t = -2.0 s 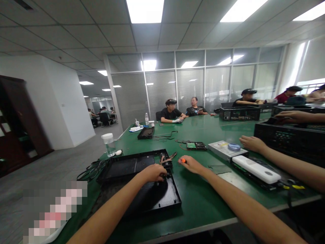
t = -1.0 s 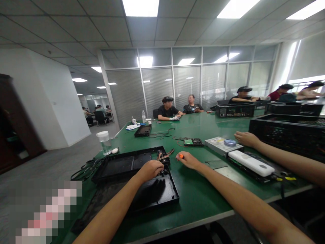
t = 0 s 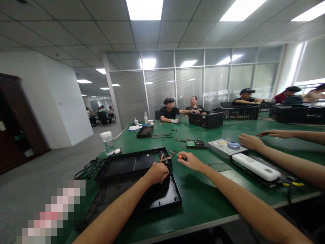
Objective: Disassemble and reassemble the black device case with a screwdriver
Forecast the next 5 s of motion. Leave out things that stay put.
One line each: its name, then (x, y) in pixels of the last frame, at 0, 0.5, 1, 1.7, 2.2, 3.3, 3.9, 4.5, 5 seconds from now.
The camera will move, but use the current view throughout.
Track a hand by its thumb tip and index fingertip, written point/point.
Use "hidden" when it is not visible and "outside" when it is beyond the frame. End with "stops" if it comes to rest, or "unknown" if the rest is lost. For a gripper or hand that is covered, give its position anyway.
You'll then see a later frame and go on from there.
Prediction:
orange-handled screwdriver: (180, 157) (183, 158) (178, 162) (177, 163) (171, 162) (187, 141) (174, 207) (175, 183) (185, 155)
black case panel with gold connector: (136, 195) (136, 195) (136, 195) (136, 195) (136, 195) (136, 195) (134, 193) (137, 185) (141, 174)
black case panel with ribbon cables: (134, 164) (134, 164) (134, 164) (134, 164) (134, 164) (134, 164) (134, 163) (136, 155) (138, 177)
left hand: (168, 174)/(169, 176) (168, 174)/(170, 174) (168, 174)/(171, 172) (168, 174)/(171, 172) (168, 174)/(170, 173) (172, 176)/(172, 177) (143, 171)/(141, 172) (146, 165)/(147, 162) (147, 197)/(146, 197)
right hand: (180, 161)/(180, 159) (186, 147)/(186, 151) (182, 153)/(183, 156) (180, 156)/(183, 158) (169, 155)/(173, 153) (190, 147)/(189, 146) (178, 210)/(175, 203) (178, 193)/(180, 189) (181, 163)/(177, 159)

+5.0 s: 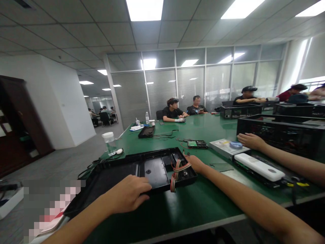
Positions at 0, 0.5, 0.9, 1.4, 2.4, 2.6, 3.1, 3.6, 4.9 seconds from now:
orange-handled screwdriver: (187, 156) (185, 155) (183, 162) (181, 160) (179, 164) (182, 158) (180, 157) (180, 161) (173, 162)
black case panel with gold connector: (142, 175) (147, 162) stops
black case panel with ribbon cables: (140, 178) (139, 190) (142, 191) (139, 194) (137, 197) stops
left hand: (149, 198)/(148, 198) (150, 196)/(143, 198) (149, 172)/(151, 167) (153, 173)/(152, 174) (164, 168)/(166, 167) (167, 169)/(168, 169) (166, 172)/(169, 172) stops
right hand: (182, 163)/(178, 160) (184, 158)/(186, 160) (182, 165)/(185, 167) (180, 165)/(183, 169) (179, 167)/(181, 171) (181, 162)/(184, 166) (185, 163)/(182, 157) (185, 154)/(186, 157) (175, 157)/(174, 155)

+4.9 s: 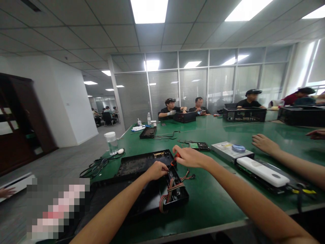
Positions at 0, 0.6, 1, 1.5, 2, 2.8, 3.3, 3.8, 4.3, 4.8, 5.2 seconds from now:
orange-handled screwdriver: (174, 163) (169, 158) (169, 159) (170, 160) (181, 152) (184, 158) (197, 219) (181, 188) (182, 172) (180, 172) (186, 162)
black case panel with gold connector: (147, 163) (147, 163) (147, 163) (147, 163) (147, 163) (147, 163) (148, 162) (147, 157) (139, 188) (142, 196) (136, 195)
black case panel with ribbon cables: (138, 198) (138, 198) (138, 198) (138, 198) (138, 198) (138, 198) (142, 198) (140, 186) (136, 164) stops
left hand: (167, 173)/(169, 173) (166, 172)/(168, 173) (165, 173)/(168, 173) (165, 172)/(168, 173) (165, 173)/(168, 173) (156, 176)/(152, 177) (148, 172)/(146, 172) (143, 169)/(147, 166) (136, 217)/(140, 216) (139, 227)/(145, 224) (157, 187)/(160, 183)
right hand: (175, 158)/(175, 156) (167, 148)/(171, 149) (168, 151)/(172, 151) (167, 150)/(173, 151) (189, 147)/(188, 152) (176, 165)/(180, 174) (197, 210)/(194, 209) (184, 186)/(182, 186) (181, 170)/(174, 162) (181, 169)/(173, 161) (186, 162)/(183, 163)

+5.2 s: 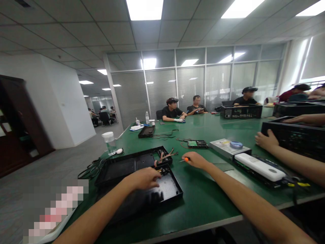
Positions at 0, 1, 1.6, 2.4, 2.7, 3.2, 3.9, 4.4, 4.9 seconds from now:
orange-handled screwdriver: (186, 160) (185, 159) (181, 158) (177, 160) (177, 160) (174, 161) (167, 157) stops
left hand: (158, 187)/(161, 182) (167, 170)/(169, 168) (169, 171)/(169, 173) (168, 172)/(169, 169) stops
right hand: (186, 161)/(183, 161) (184, 161)/(181, 162) (183, 162)/(180, 158) (183, 152)/(183, 155) (183, 152)/(183, 155) (175, 154)/(178, 154) (163, 149)/(169, 148) (163, 145)/(170, 148) (163, 147)/(166, 149)

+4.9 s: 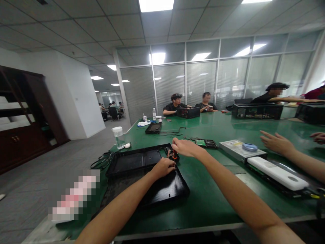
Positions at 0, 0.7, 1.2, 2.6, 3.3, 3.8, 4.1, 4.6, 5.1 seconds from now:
orange-handled screwdriver: (174, 155) (177, 156) (195, 150) (199, 150) (194, 209) (202, 170) (205, 154) (191, 158) (189, 159)
black case panel with gold connector: (145, 190) (145, 190) (145, 190) (145, 190) (150, 195) (156, 179) (162, 162) stops
black case panel with ribbon cables: (142, 161) (142, 161) (142, 161) (142, 161) (143, 157) (146, 174) (149, 185) (148, 190) (149, 189)
left hand: (175, 169)/(175, 167) (175, 170)/(177, 163) (174, 170)/(178, 169) (175, 168)/(173, 166) (150, 166)/(151, 161) (151, 190)/(154, 181) (149, 211)/(153, 201) (143, 220)/(150, 211) (159, 172)/(157, 164)
right hand: (172, 146)/(174, 148) (177, 146)/(181, 150) (205, 144)/(201, 148) (191, 159)/(191, 158) (195, 205)/(197, 204) unknown

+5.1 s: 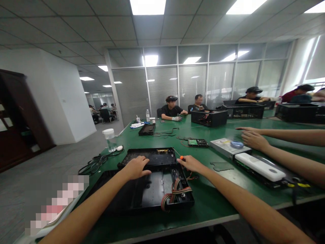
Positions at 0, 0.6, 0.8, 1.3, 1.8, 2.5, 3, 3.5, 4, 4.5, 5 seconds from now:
orange-handled screwdriver: (181, 158) (177, 159) (178, 160) (179, 154) (181, 154) (179, 150) (177, 151) (182, 156) stops
left hand: (151, 173)/(149, 165) (152, 170)/(157, 165) (154, 170)/(154, 172) (162, 165)/(164, 165) (167, 167)/(170, 166) (171, 163)/(170, 164) (169, 168)/(171, 166) (168, 168)/(171, 169) (169, 168)/(172, 169) (168, 168)/(171, 169) (167, 170)/(170, 170)
right hand: (178, 161)/(182, 167) (174, 163)/(176, 162) (176, 163)/(179, 164) (179, 158)/(181, 157) (182, 157)/(183, 154) (184, 157)/(183, 152) (184, 152)/(184, 151) (189, 147)/(189, 151) stops

